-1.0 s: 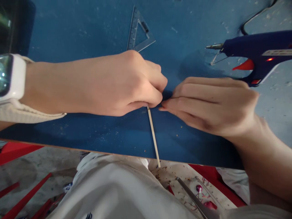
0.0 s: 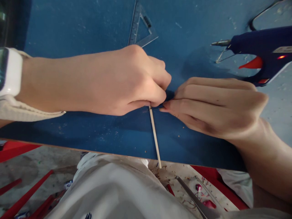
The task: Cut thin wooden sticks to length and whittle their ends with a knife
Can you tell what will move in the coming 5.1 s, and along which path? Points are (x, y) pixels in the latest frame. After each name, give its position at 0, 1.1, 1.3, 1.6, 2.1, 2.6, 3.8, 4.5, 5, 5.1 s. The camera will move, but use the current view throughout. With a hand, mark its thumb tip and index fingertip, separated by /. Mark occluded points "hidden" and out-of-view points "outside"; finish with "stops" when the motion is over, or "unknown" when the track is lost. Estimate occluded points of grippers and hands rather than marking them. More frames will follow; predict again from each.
thin wooden stick: (155, 135) (152, 136) (152, 136) (152, 136) (152, 136) (152, 136) (166, 70) (168, 80) (170, 77) (172, 75)
left hand: (156, 95)/(144, 105) (156, 98)/(141, 107) (156, 98)/(139, 104) (155, 99)/(140, 106) (150, 97)/(139, 106) (164, 98)/(138, 106) (160, 75)/(153, 75) (164, 82)/(155, 87) (164, 77)/(155, 82) (164, 75)/(155, 81)
right hand: (162, 104)/(176, 116) (170, 105)/(172, 109) (169, 104)/(171, 109) (169, 105)/(170, 109) (164, 105)/(168, 113) (164, 106)/(167, 110) (167, 71)/(160, 71) (172, 81)/(157, 80) (172, 75)/(158, 75) (176, 71)/(160, 73)

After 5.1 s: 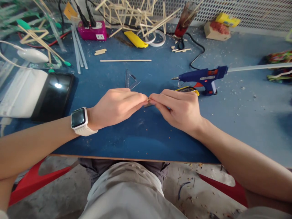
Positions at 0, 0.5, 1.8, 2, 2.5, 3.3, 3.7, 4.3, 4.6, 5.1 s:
thin wooden stick: (151, 100) (154, 96) (154, 99) (155, 99) (177, 94) (162, 86) (170, 93) (165, 112) (163, 102) (156, 113)
clear triangular ruler: (130, 80) (130, 80) (130, 80) (130, 80) (133, 85) (131, 121) (142, 131) (143, 136) (144, 141) (145, 133)
short wooden stick piece: hidden (148, 93) hidden hidden (101, 55) stops
left hand: (145, 101)/(143, 105) (142, 94)/(143, 96) (110, 55)/(107, 55) (115, 64)/(116, 64) (126, 88)/(137, 88) (122, 111)/(124, 126) (132, 122)/(134, 136) (130, 132)/(129, 140) (129, 134)/(127, 141) (132, 125)/(125, 134)
right hand: (152, 98)/(145, 100) (153, 95)/(147, 97) (149, 98)/(144, 100) (150, 98)/(144, 99) (194, 92)/(180, 86) (172, 81)/(173, 84) (168, 88)/(165, 87) (164, 113)/(157, 115) (155, 102)/(151, 102) (158, 111)/(148, 111)

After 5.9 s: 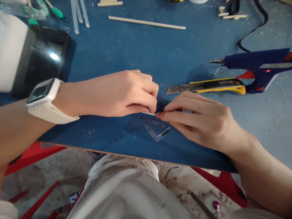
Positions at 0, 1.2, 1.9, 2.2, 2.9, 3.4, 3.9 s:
left hand: (154, 108)/(148, 117) (150, 111)/(144, 120) (150, 114)/(144, 121) (150, 114)/(144, 121) (151, 111)/(145, 121) stops
right hand: (164, 117)/(157, 119) (160, 118)/(157, 121) (161, 122)/(156, 124) (161, 121)/(157, 122) (162, 118)/(159, 121) (162, 118)/(160, 121) (162, 119)/(162, 123)

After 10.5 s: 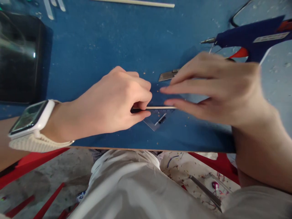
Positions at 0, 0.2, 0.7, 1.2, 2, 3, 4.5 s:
yellow utility knife: (171, 75) (171, 75) (211, 61) (195, 78) (162, 100) (161, 102) (169, 31)
left hand: (146, 106)/(130, 113) (144, 106)/(130, 113) (144, 106)/(130, 113) (143, 107)/(131, 113) (150, 104)/(133, 113) (148, 105)/(132, 115) (152, 101)/(150, 112)
right hand: (168, 99)/(162, 95) (184, 86)/(173, 73) (193, 73)/(183, 57) (189, 69)/(186, 77) (152, 73)/(161, 79) (148, 73)/(161, 83) (154, 70)/(167, 79)

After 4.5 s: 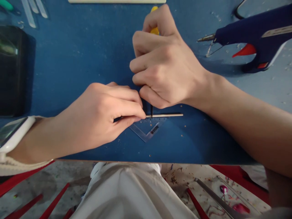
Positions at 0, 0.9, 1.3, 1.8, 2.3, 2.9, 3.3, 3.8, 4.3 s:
thin wooden stick: (157, 116) (155, 118) (155, 117) (157, 118) (154, 123) (151, 125) stops
yellow utility knife: (154, 32) (204, 148) outside (137, 29) (192, 75) (160, 108) (152, 115) stops
clear triangular ruler: (147, 128) (145, 134) (225, 89) (162, 57) (123, 38) stops
left hand: (141, 109)/(141, 120) (140, 112)/(142, 121) (137, 112)/(140, 120) (140, 111)/(141, 120) (141, 111)/(140, 117) (138, 107)/(137, 118) (141, 106)/(136, 117) (139, 105)/(135, 117) (138, 104)/(134, 114)
right hand: (142, 76)/(158, 84) (145, 156)/(144, 141) (244, 105)/(226, 110) (137, 27)/(140, 26) (188, 80)/(165, 74) (161, 108)/(156, 106) (165, 110)/(154, 113) (164, 104)/(149, 114) (157, 106)/(149, 110)

